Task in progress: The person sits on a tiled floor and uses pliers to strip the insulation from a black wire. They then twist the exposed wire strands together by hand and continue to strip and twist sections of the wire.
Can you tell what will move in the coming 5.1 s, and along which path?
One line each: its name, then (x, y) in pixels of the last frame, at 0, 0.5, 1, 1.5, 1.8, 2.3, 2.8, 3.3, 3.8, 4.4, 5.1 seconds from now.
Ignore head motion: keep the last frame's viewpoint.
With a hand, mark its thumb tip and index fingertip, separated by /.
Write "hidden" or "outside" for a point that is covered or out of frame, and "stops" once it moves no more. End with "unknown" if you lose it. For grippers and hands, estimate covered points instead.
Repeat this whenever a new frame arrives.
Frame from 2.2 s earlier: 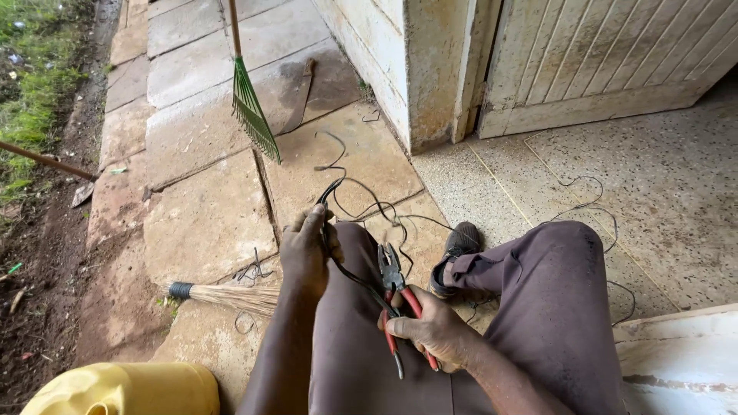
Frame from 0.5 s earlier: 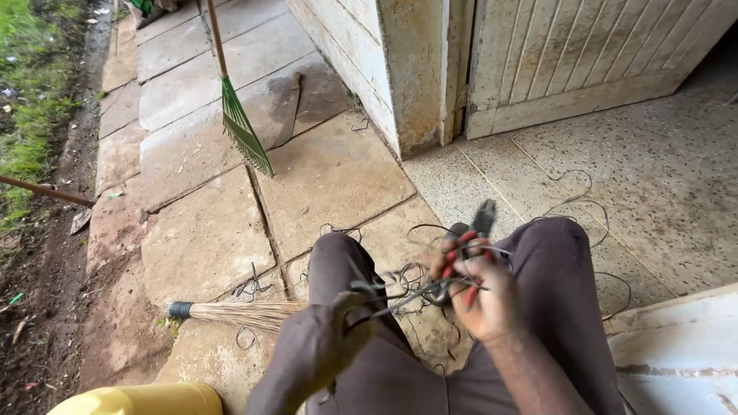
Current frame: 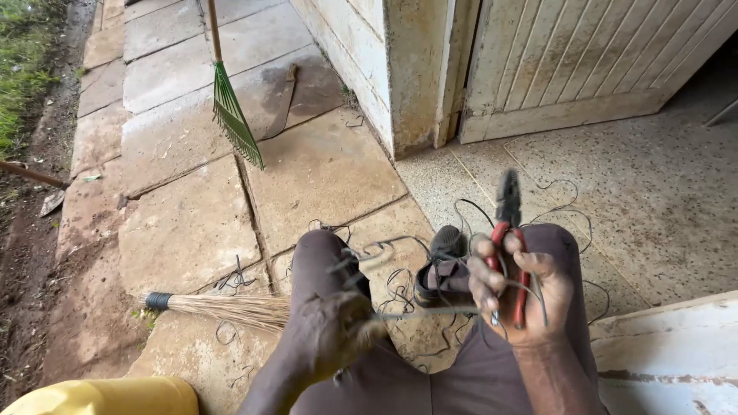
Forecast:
red-handled pliers: (507, 236) (488, 314) (698, 351) (563, 289) (536, 284) (436, 245) (465, 225) (455, 244) (464, 243) (476, 254) (502, 224)
tangled black wire: (404, 302) (424, 318) (415, 321) (339, 283) (325, 310) (347, 263) (289, 256) (368, 244) (374, 248) (427, 285) (404, 229)
left hand: (386, 326)/(360, 336) (422, 273)/(434, 248) (387, 268)/(402, 268) (196, 205)/(202, 194) (145, 255)/(143, 269) (229, 299)/(246, 249) (60, 213)/(66, 186) (306, 266)/(257, 244) (418, 301)/(406, 312) (374, 223)/(362, 200) (334, 253)/(346, 246)
right hand: (523, 259)/(516, 250) (520, 363)/(510, 343) (713, 409)/(712, 393) (557, 326)/(559, 304) (520, 306)/(528, 307) (420, 276)/(433, 263) (445, 239)/(452, 231) (447, 250)/(438, 256) (457, 268)/(461, 253) (496, 273)/(485, 267) (520, 192)/(502, 230)

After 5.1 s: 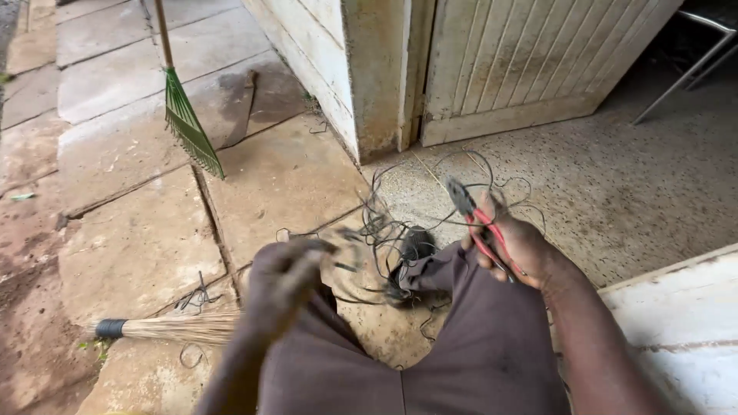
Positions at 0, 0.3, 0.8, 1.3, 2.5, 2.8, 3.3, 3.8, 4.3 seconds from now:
red-handled pliers: (480, 224) (533, 305) (508, 351) (474, 414) stops
tangled black wire: (386, 231) (294, 211) (341, 237) (380, 282) (371, 317) (367, 299) (366, 290) (367, 295) (362, 303)
left hand: (318, 256)/(330, 249) (221, 200)/(245, 195) (311, 261)/(328, 245) (363, 308)/(369, 307) (334, 296)/(339, 299) (334, 264)/(316, 262) (351, 315)/(355, 304) (357, 341)/(332, 309) (311, 322)/(313, 293)
right hand: (495, 194)/(478, 230) (565, 273)/(538, 329) outside (401, 309)/(402, 276) (401, 318)/(383, 288) (396, 302)/(380, 294) (387, 309)/(386, 307) (391, 309)/(390, 304) (400, 304)/(393, 308)

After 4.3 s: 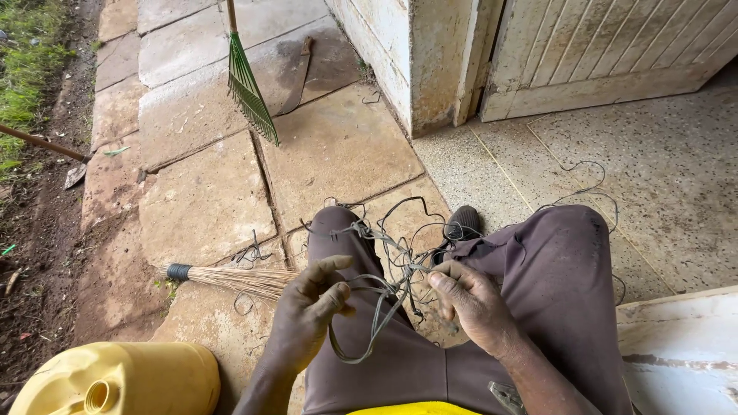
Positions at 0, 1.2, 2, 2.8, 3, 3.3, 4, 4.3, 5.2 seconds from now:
tangled black wire: (398, 277) (418, 268) (426, 281) (426, 283) (426, 283) (426, 282) (426, 277) (430, 281) (423, 277)
left hand: (345, 290)/(349, 263) (381, 250)/(381, 233) (420, 259)/(434, 253) (391, 252)/(402, 252) (399, 267)/(411, 262) (402, 258)/(406, 225) (412, 269)/(413, 260) (412, 268)/(414, 259) (402, 254)/(400, 269)
right hand: (437, 281)/(430, 284) (414, 295)/(422, 288) (435, 279)/(440, 269) (420, 304)/(439, 266) (439, 281)/(432, 270) (449, 270)/(434, 263) (437, 283)/(433, 268) (436, 284)/(428, 276) (424, 291)/(429, 271)

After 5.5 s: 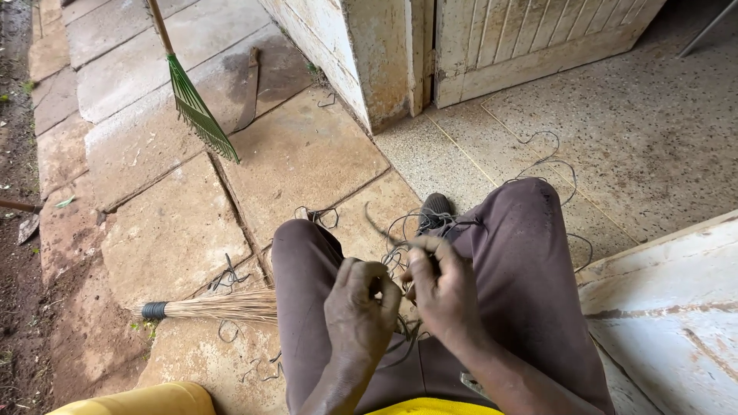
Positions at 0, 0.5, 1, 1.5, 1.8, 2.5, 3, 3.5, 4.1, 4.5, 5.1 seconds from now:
tangled black wire: (404, 277) (386, 266) (393, 271) (395, 267) (398, 268) (402, 278) (407, 284) (398, 285) (399, 287) (398, 284) (387, 274)
left hand: (386, 277)/(382, 276) (374, 259)/(375, 262) (384, 269)/(381, 275) (390, 249)/(386, 266) (396, 255)/(387, 278) (376, 255)/(384, 257) (405, 258)/(392, 261) (386, 281)/(389, 261) (388, 267)/(377, 263) (399, 275)/(373, 271) (387, 284)/(371, 292)
right hand: (415, 256)/(409, 246) (387, 277)/(398, 263) (398, 271)/(400, 262) (396, 264)/(403, 252) (404, 262)/(403, 252) (415, 249)/(396, 261) (402, 258)/(392, 270) (384, 298)/(378, 269) (403, 262)/(391, 256) (416, 278)/(397, 247) (400, 263)/(392, 243)

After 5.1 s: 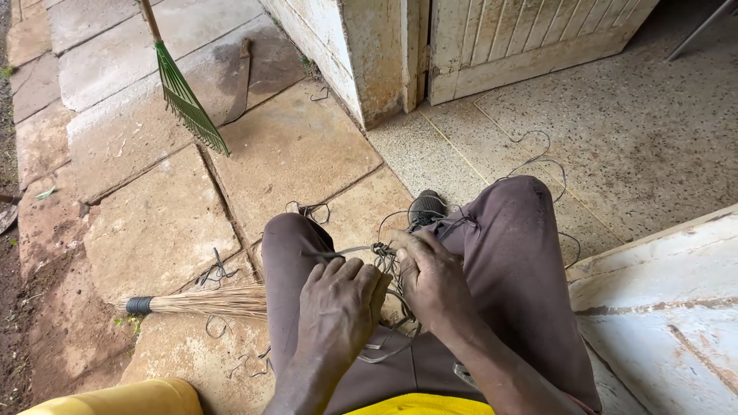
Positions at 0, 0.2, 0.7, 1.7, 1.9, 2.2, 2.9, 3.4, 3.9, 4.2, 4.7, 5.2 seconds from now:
tangled black wire: (389, 265) (387, 271) (384, 266) (391, 276) (376, 265) (368, 259) (376, 254) (386, 257) (391, 254) (380, 258) (378, 269) (380, 272)
left hand: (388, 275)/(372, 283) (384, 282)/(370, 305) (364, 276)/(364, 272) (393, 285)/(398, 267) (377, 276)/(374, 269) (360, 258)/(374, 253) (370, 254)/(376, 236) (382, 261)/(379, 241) (389, 267)/(387, 237) (367, 251)/(378, 248) (365, 263)/(376, 257) (370, 272)/(380, 272)
right hand: (401, 254)/(394, 234) (399, 253)/(395, 238) (399, 251)/(414, 253) (413, 277)/(398, 285) (411, 248)/(402, 249) (403, 261)/(398, 244) (399, 261)/(407, 256) (399, 263)/(410, 275) (398, 263)/(400, 272) (402, 261)/(391, 258) (394, 274)/(390, 277) (391, 280)/(392, 282)

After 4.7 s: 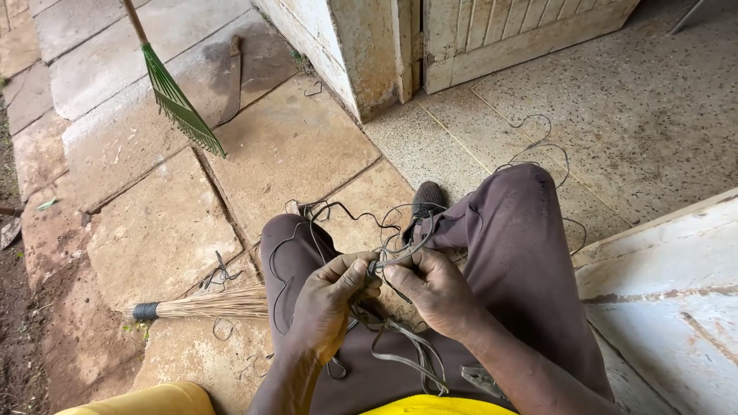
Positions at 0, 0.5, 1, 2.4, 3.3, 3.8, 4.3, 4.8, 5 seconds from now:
tangled black wire: (376, 271) (378, 273) (376, 285) (373, 279) (373, 289) (377, 292) (376, 283) stops
left hand: (362, 266)/(374, 258) (367, 274)/(378, 273) (361, 292)/(375, 275) (359, 284)/(361, 274) (358, 294)/(368, 280) (368, 307)/(374, 293) (366, 290)/(367, 288) stops
right hand: (392, 275)/(388, 278) (389, 282)/(390, 283) (396, 293)/(393, 304) (393, 289)/(391, 293) (393, 286)/(389, 309) (386, 303)/(390, 312) (388, 289)/(387, 294) (392, 282)/(392, 287) (387, 285)/(386, 292)

